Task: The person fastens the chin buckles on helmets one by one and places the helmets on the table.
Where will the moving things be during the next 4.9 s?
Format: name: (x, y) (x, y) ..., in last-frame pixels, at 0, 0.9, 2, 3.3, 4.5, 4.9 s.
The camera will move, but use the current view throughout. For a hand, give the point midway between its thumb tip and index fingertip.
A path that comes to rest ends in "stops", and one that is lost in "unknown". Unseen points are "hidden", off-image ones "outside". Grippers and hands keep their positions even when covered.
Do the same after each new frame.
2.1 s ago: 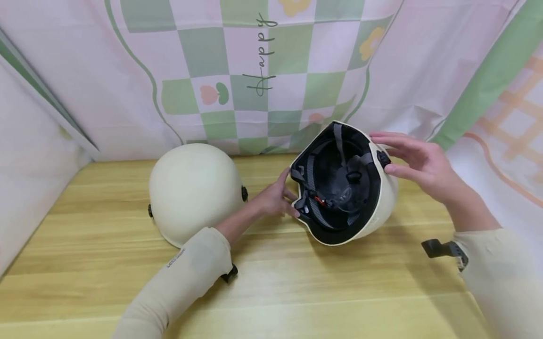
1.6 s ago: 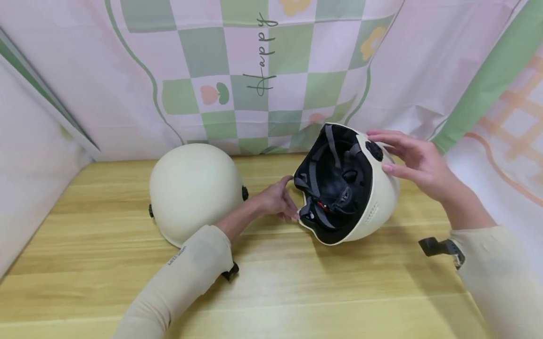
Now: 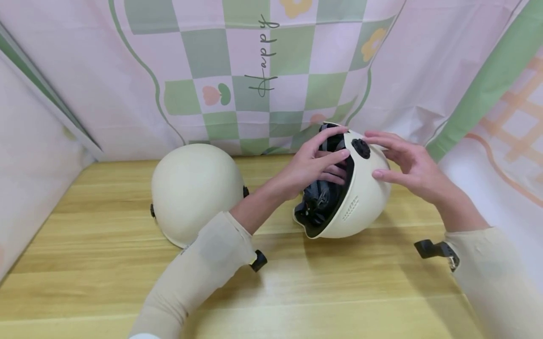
cream helmet with black lining: (345, 184) (342, 183) (339, 182) (339, 185) (339, 189) (337, 192)
left hand: (360, 140) (353, 138) (325, 133) (302, 148) (315, 170) (314, 176)
right hand: (381, 157) (378, 158) (378, 156) (391, 182) stops

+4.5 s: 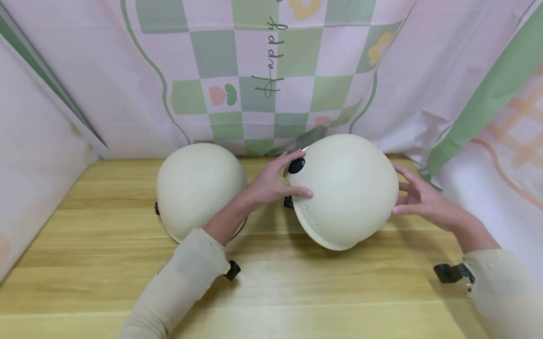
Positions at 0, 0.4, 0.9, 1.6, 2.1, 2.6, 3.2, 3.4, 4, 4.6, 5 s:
cream helmet with black lining: (344, 191) (342, 194) (337, 196) (335, 197) stops
left hand: (320, 172) (319, 178) (318, 182) (317, 184) (314, 186) (312, 186) (310, 183) (300, 174) (270, 167) (231, 163) (198, 164)
right hand: (400, 185) (397, 184) (393, 184) (388, 183) (385, 183) (383, 184) (382, 177) (374, 168) (334, 167) (297, 174) (280, 179)

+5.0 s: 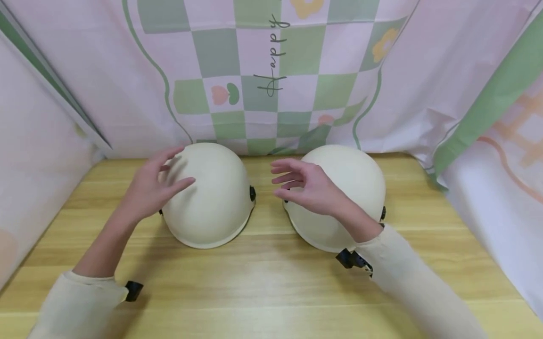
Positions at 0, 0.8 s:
left hand: (200, 164) (184, 175)
right hand: (283, 179) (253, 176)

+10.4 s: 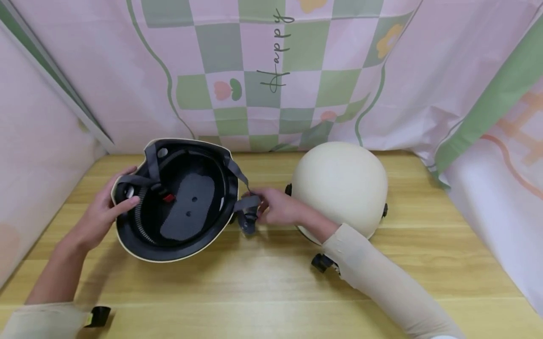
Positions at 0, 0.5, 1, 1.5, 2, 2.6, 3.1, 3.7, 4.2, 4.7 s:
right hand: (262, 211) (256, 211) (268, 192) (271, 186) (266, 191) (264, 200) (273, 191) (271, 192) (269, 185) (275, 190)

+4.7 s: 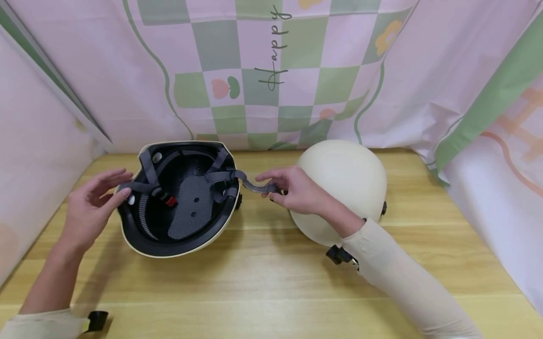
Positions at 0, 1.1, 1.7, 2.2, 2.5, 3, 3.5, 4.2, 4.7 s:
left hand: (141, 181) (145, 181) (146, 181) (156, 188) (164, 191) (170, 192) (169, 191) (173, 183) (157, 173)
right hand: (274, 189) (276, 191) (275, 189) (276, 184) (276, 180) (269, 184) (262, 182) (247, 178) (243, 179)

